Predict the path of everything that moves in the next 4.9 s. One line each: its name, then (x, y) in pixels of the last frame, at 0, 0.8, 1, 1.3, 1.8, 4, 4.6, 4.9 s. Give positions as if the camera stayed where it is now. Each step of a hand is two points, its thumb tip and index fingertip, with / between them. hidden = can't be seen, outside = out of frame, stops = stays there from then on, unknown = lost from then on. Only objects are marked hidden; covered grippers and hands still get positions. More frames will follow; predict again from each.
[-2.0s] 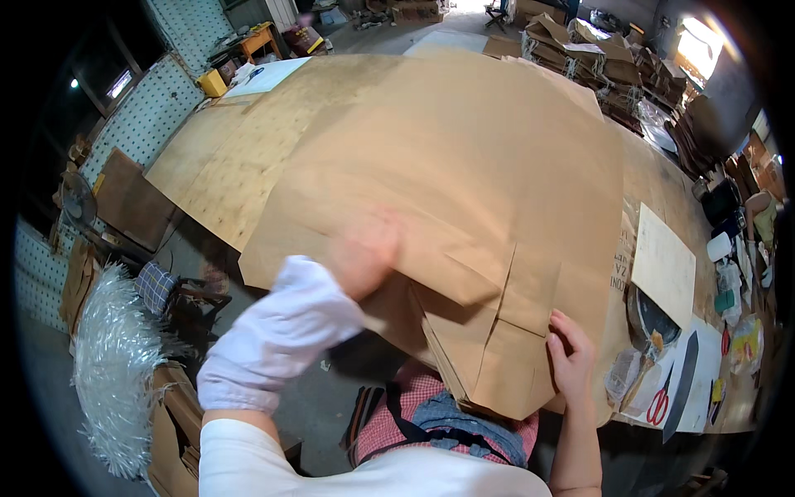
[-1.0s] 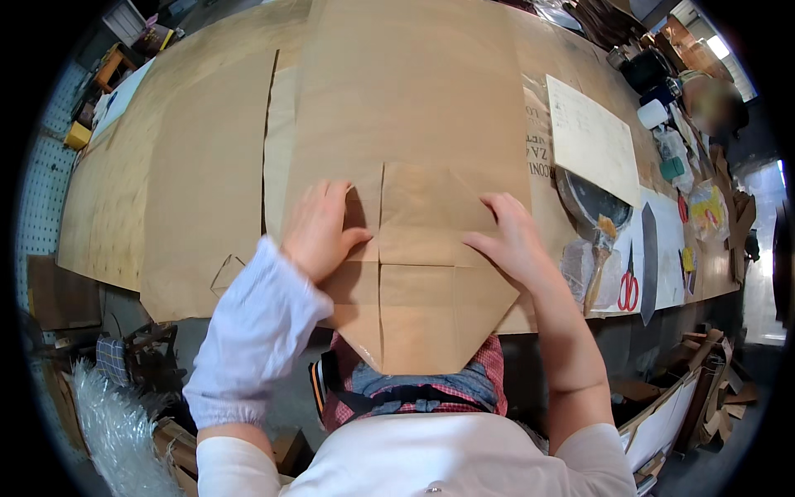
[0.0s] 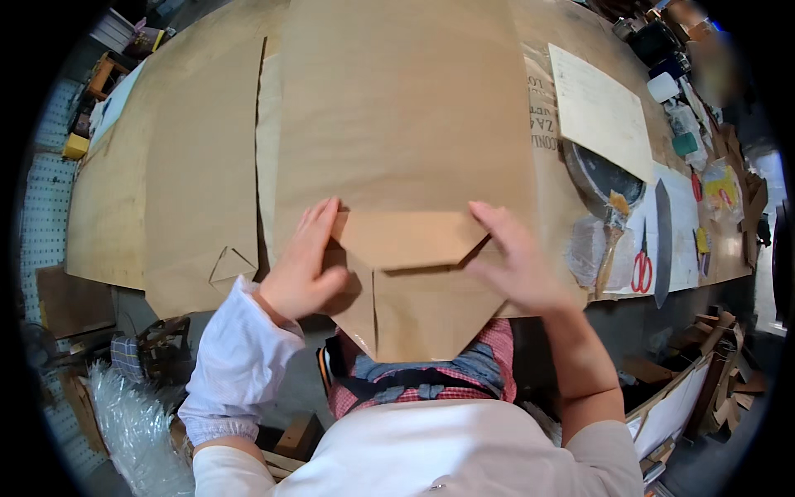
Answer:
brown paper bag: (404, 143) (409, 145) (407, 146) (402, 147) (407, 154) (420, 127) (423, 121) (409, 133)
wooden-handled glue brush: (612, 236) (612, 236) (612, 236) (612, 236) (612, 236) (641, 192) (652, 211) (685, 209)
left hand: (341, 268)/(335, 199) (343, 182)/(360, 176) (374, 162)/(389, 144) (360, 162)/(376, 128) (375, 260)/(369, 255) (339, 308)/(350, 244) (341, 305)/(343, 246) (361, 314)/(350, 205)
right hand: (476, 253)/(482, 209) (355, 226)/(368, 230) (363, 245)/(374, 245) (445, 251)/(443, 216) (478, 268)/(462, 226) (630, 187)/(631, 186) (657, 211)/(655, 203) (713, 225)/(703, 217)

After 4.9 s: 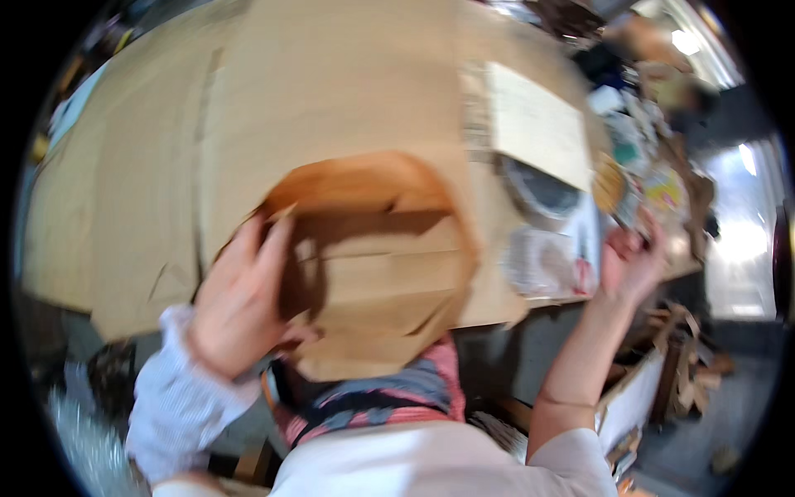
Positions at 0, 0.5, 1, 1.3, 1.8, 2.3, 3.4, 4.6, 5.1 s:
brown paper bag: (342, 149) (316, 170) (326, 178) (326, 163) (318, 169) (334, 168) (335, 171) (330, 176) (330, 185)
wooden-handled glue brush: (624, 211) (328, 270) (453, 287) (396, 287) (488, 243) (352, 269) (400, 192) (375, 382) (362, 372)
left hand: (299, 333)/(283, 222) (314, 324)/(296, 214) (309, 320)/(291, 234) (294, 322)/(275, 284) (290, 271)/(281, 265) (299, 240)/(284, 234) (307, 255)/(285, 209) (302, 258)/(306, 220) (307, 254)/(314, 231)
right hand: (654, 223)/(643, 217) (313, 259)/(313, 269) (447, 274)/(452, 281) (410, 296)/(398, 278) (475, 250)/(471, 243) (354, 262)/(359, 264) (438, 202)/(414, 187) (372, 381)/(358, 366) (378, 384)/(356, 372)

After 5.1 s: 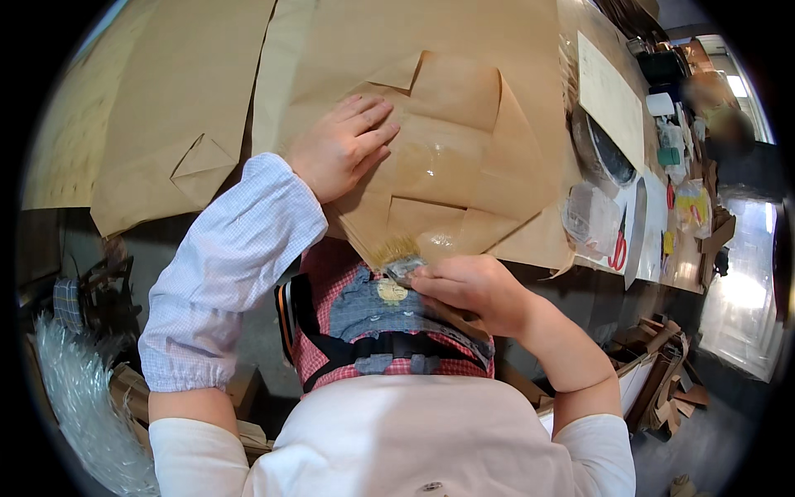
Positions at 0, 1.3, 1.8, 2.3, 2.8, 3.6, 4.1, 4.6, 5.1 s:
brown paper bag: (425, 81) (428, 69) (424, 60) (428, 54) (425, 56) (433, 84) (430, 81) (421, 82) (429, 63)
wooden-handled glue brush: (429, 286) (523, 82) (415, 72) (616, 186) (609, 197) stops
left hand: (379, 148)/(394, 124) (371, 150)/(388, 126) (373, 155)/(363, 134) (358, 150)/(357, 129) (332, 102)/(340, 82) (346, 206)/(384, 179) (355, 204)/(345, 188) (393, 137)/(356, 136) (401, 208)/(378, 121)
right hand: (437, 306)/(418, 286) (513, 81)/(512, 79) (411, 69)/(416, 68) (605, 199)/(610, 176) (514, 148)/(512, 136) (520, 239)/(507, 206) (504, 220)/(509, 215) (470, 170)/(493, 178) (421, 226)/(456, 157)

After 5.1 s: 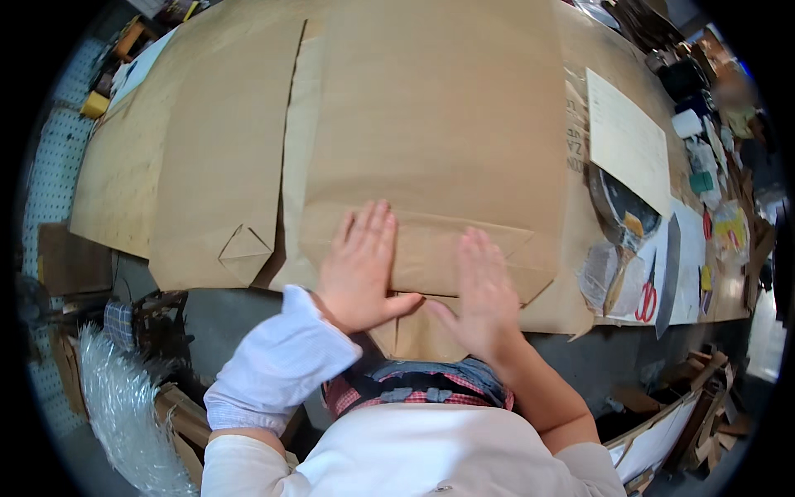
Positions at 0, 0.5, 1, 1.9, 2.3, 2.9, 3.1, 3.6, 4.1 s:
brown paper bag: (435, 143) (439, 144) (389, 73) (223, 151) stops
brown paper bag: (420, 335) (420, 335) (420, 335) (421, 153) (441, 149) (443, 152) (437, 146) (460, 160) (450, 149)
left hand: (411, 293)/(386, 216) (402, 301)/(397, 227) (370, 223)/(365, 207) (266, 279)/(278, 252) (344, 206)/(345, 197) (385, 283)/(359, 207) (362, 260)/(368, 199) (393, 212)/(390, 180) (411, 160)/(423, 146)
right hand: (432, 305)/(458, 243) (447, 301)/(479, 240) (496, 257)/(494, 233) (520, 248)/(528, 216) (518, 230)/(519, 212) (457, 290)/(486, 228) (488, 263)/(501, 219) (494, 235)/(493, 216) (394, 255)/(406, 258)

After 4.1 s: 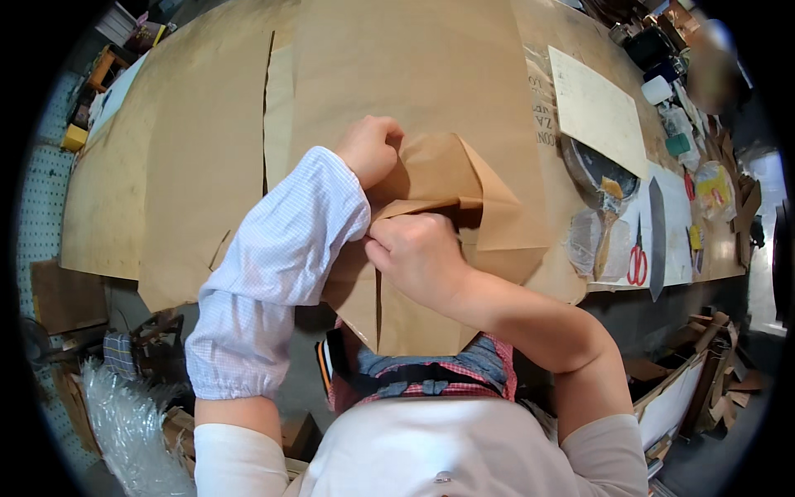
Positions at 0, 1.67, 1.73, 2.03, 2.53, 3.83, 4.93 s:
brown paper bag: (416, 130) (404, 140) (420, 138) (418, 126) (411, 120) (376, 145) (382, 146)
wooden-handled glue brush: (607, 220) (607, 220) (607, 220) (605, 225) (632, 182) (411, 247) (481, 222)
left hand: (383, 150)/(394, 136) (373, 256)/(357, 219) (371, 267)/(357, 221) (354, 292)/(354, 223) (337, 301)/(340, 227) (375, 300)/(365, 191) (359, 285)/(348, 254)
right hand: (375, 239)/(387, 241) (494, 231)/(500, 220) (526, 250)/(523, 230) (603, 257)/(601, 241) (634, 176)/(633, 178) (389, 239)/(394, 252) (482, 227)/(475, 214)

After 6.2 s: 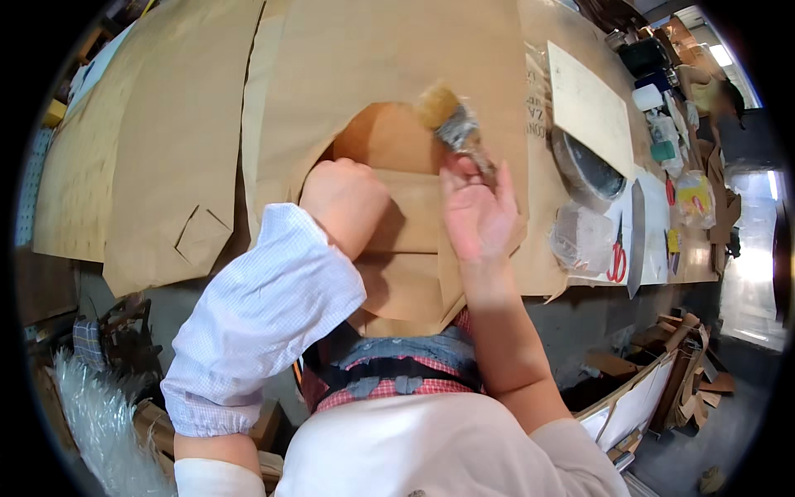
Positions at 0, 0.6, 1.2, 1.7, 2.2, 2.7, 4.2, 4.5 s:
brown paper bag: (391, 118) (383, 130) (383, 134) (385, 134) (378, 134) (393, 153) (391, 99) (412, 95)
wooden-handled glue brush: (463, 139) (445, 164) (476, 298) (439, 346) (393, 328) (471, 318) (434, 106) (599, 206)
left hand: (357, 207)/(357, 211) (348, 239)/(328, 189) (339, 229)/(342, 172) (350, 226)/(350, 168) (345, 208)/(357, 181) (337, 203)/(354, 176) (343, 214)/(333, 192) (327, 216)/(322, 193)
right hand: (509, 165)/(484, 144) (485, 168)/(459, 155) (478, 312)/(470, 294) (440, 354)/(431, 341) (398, 340)/(381, 327) (467, 335)/(463, 318) (418, 109)/(422, 100) (590, 217)/(595, 197)

